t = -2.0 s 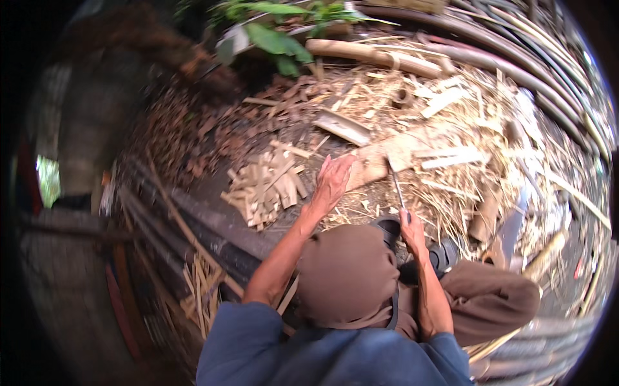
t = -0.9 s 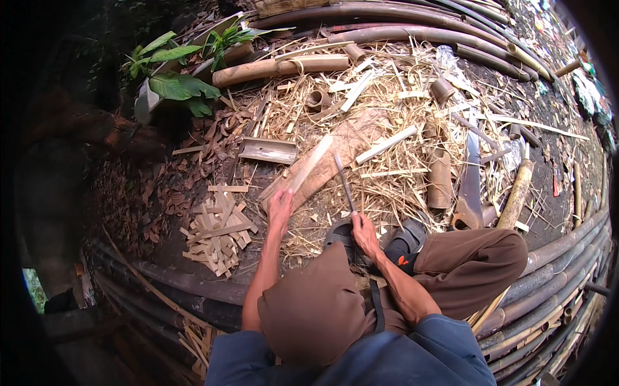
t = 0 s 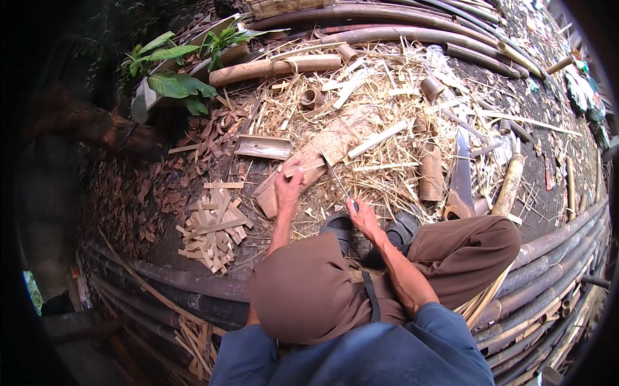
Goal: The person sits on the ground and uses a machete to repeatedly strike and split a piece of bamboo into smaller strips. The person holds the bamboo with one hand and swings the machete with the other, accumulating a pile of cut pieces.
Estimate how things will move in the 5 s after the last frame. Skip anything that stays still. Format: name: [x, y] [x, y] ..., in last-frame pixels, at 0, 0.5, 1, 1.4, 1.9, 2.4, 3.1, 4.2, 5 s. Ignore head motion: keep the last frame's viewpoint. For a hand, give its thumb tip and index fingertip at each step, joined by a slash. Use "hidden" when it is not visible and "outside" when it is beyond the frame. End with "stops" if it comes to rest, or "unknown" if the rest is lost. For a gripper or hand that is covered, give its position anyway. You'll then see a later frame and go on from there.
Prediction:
machete: [339, 180] [336, 176] [364, 136] [299, 186] [291, 148] [300, 173] [374, 124] [351, 171] [330, 188]
pale bamboo strip: [305, 168] [294, 180] [317, 188] [311, 177] [317, 206] [284, 165] [287, 202] [196, 230] [209, 221]
left hand: [303, 170]/[299, 163] [296, 169]/[303, 172] [317, 206]/[321, 202] [307, 198]/[311, 192] [306, 205]/[318, 196] [291, 181]/[292, 170] [286, 219]/[296, 217] [207, 235]/[204, 235] [356, 154]/[355, 148]
right hand: [348, 201]/[353, 205] [343, 199]/[348, 209] [356, 174]/[362, 180] [343, 200]/[348, 195] [336, 170]/[344, 167] [339, 193]/[347, 190] [377, 162]/[380, 165] [360, 212]/[364, 216] [338, 221]/[345, 206]

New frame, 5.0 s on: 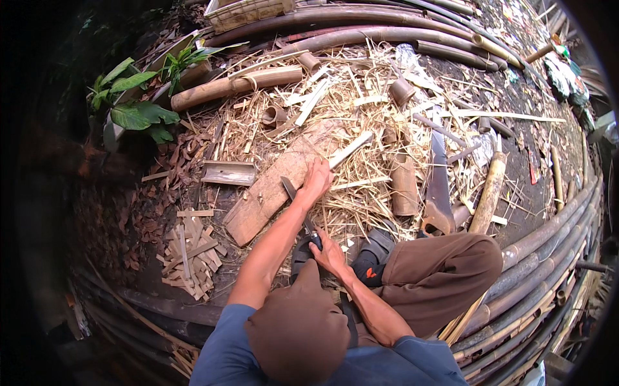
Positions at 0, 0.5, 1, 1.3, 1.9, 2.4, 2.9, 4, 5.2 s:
machete: [301, 210] [310, 204] [297, 215] [271, 205] [299, 206] [263, 202] [272, 202] [291, 207] [314, 181]
bamboo strip with dark outer skin: [348, 151] [265, 162] [256, 188] [260, 193] [259, 197] [259, 188] [257, 189] [259, 184] [277, 174]
left hand: [325, 172]/[324, 166] [260, 157]/[260, 150] [236, 182]/[237, 177] [240, 192]/[240, 191] [239, 192]/[240, 190] [233, 182]/[242, 190] [233, 182]/[240, 187] [238, 175]/[238, 172] [280, 184]/[276, 183]
right hand: [311, 244]/[318, 228] [314, 236]/[322, 234] [303, 232]/[309, 233] [286, 230]/[292, 234] [311, 226]/[317, 229] [284, 232]/[287, 231] [287, 230]/[291, 233] [306, 230]/[312, 232] [327, 220]/[334, 210]

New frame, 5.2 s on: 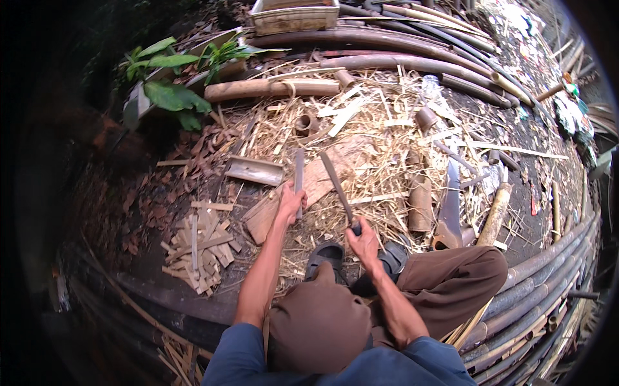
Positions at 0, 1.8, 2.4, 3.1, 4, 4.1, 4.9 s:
machete: [339, 190] [341, 199] [290, 208] [293, 213] [320, 208] [316, 212] [307, 187]
bamboo strip with dark outer skin: [299, 180] [272, 180] [284, 195] [287, 194] [290, 188] [283, 190] [276, 219]
left hand: [303, 189]/[297, 188] [278, 177]/[272, 170] [262, 194]/[267, 194] [265, 190]/[275, 201] [274, 185]/[272, 187] [267, 183]/[267, 175] [275, 244]/[283, 236]
right hand: [346, 229]/[353, 220] [348, 238]/[355, 231] [309, 238]/[312, 238] [306, 235]/[311, 239] [330, 234]/[335, 237] [327, 233]/[331, 237] [343, 201]/[348, 197]

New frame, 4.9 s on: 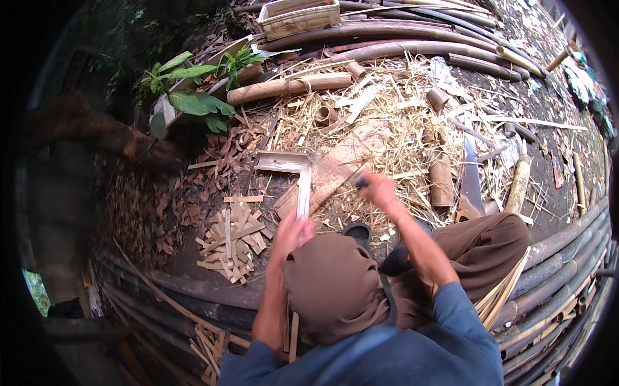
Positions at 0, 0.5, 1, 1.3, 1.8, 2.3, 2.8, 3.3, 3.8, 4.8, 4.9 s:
machete: [334, 171] [388, 135] [351, 140] [337, 153] [341, 149] [337, 154] [332, 148] [326, 142] [328, 153] [347, 160] [342, 150]
bamboo strip with dark outer skin: [304, 196] [311, 210] [280, 206] [304, 181] [329, 171] [338, 173] [336, 170] [335, 168] [323, 178] [319, 166] [324, 168]
left hand: [304, 219]/[311, 212] [310, 225]/[311, 211] [286, 202]/[285, 194] [306, 177]/[305, 170] [338, 171]/[335, 168] [346, 172]/[342, 169] [345, 171]/[341, 168] [340, 172]/[338, 169] [323, 173]/[324, 176] [320, 165]/[318, 157] [327, 166]/[325, 158]
right hand: [368, 181]/[373, 178] [385, 164]/[390, 161] [336, 163]/[341, 159] [352, 190]/[357, 186] [354, 188]/[354, 168] [351, 178]/[341, 188] [347, 180]/[342, 170] [344, 181]/[341, 167] [345, 185]/[349, 175] [358, 192]/[358, 177] [358, 184]/[356, 169]

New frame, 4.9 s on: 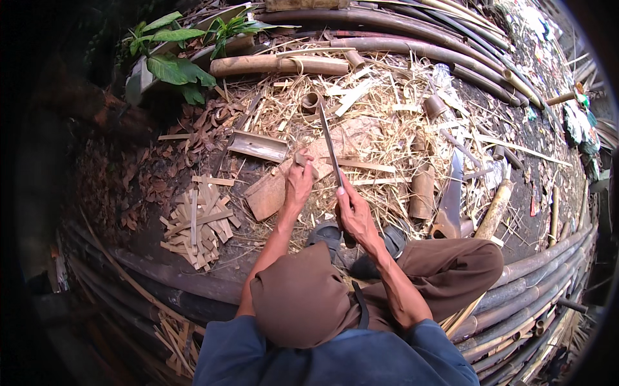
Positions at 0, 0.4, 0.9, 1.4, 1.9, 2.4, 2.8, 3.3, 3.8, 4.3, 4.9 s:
machete: [330, 150] [326, 152] [323, 152] [320, 144] [319, 136] [321, 138] [317, 146] [320, 135] [321, 152] [314, 153] [315, 166]
bamboo strip with dark outer skin: [305, 162] [323, 170] [322, 169] [323, 169] [322, 164] [324, 162] [315, 160] [329, 141] [318, 152] stops
left hand: [309, 161]/[308, 152] [329, 172]/[323, 170] [328, 173]/[326, 164] [328, 171]/[325, 167] [326, 170]/[322, 165] [307, 191]/[293, 168] [315, 168]/[298, 145] [331, 144]/[328, 129] [332, 141]/[327, 133] [339, 137]/[332, 134] [334, 135]/[328, 133]
right hand: [342, 190]/[340, 172] [338, 183]/[326, 186] [336, 182]/[324, 181] [331, 184]/[328, 172] [331, 183]/[329, 167] [334, 177]/[344, 160] [325, 175]/[335, 157] [332, 171]/[338, 170] [323, 183]/[323, 177] stops

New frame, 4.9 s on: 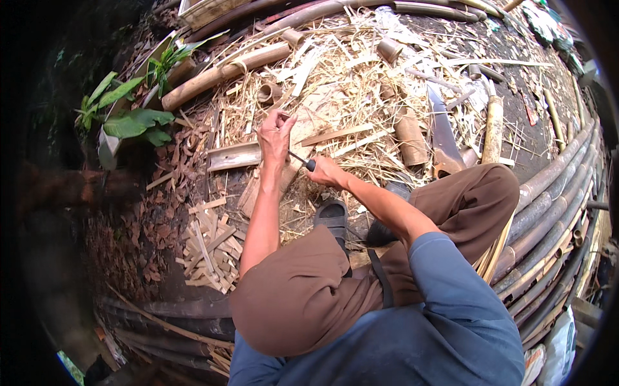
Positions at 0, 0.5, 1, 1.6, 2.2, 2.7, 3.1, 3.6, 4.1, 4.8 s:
machete: [292, 154] [295, 178] [312, 172] [301, 175] [299, 176] [304, 178] [280, 192] [292, 193] [297, 192] [314, 174]
bamboo strip with dark outer skin: [283, 140] [263, 169] [264, 166] [263, 173] [263, 172] [271, 189] [271, 180] [277, 171] [276, 173] [223, 223]
thin brown bamboo slat: hidden [265, 142] [245, 159] stops
left hand: [292, 118]/[286, 119] [252, 121]/[247, 126] [244, 163]/[257, 170] [245, 171]/[258, 177] [264, 160]/[264, 157] [253, 183]/[270, 187] [247, 185]/[257, 187] [254, 176]/[264, 177] [254, 177]/[262, 179] [220, 256]/[225, 248]
right hand: [308, 173]/[308, 163] [328, 199]/[329, 187] [329, 205]/[335, 192] [314, 195]/[318, 198] [321, 197]/[324, 202] [324, 198]/[333, 197] [310, 210]/[316, 206] [313, 206]/[318, 207] [322, 205]/[327, 208] [335, 193]/[338, 198]

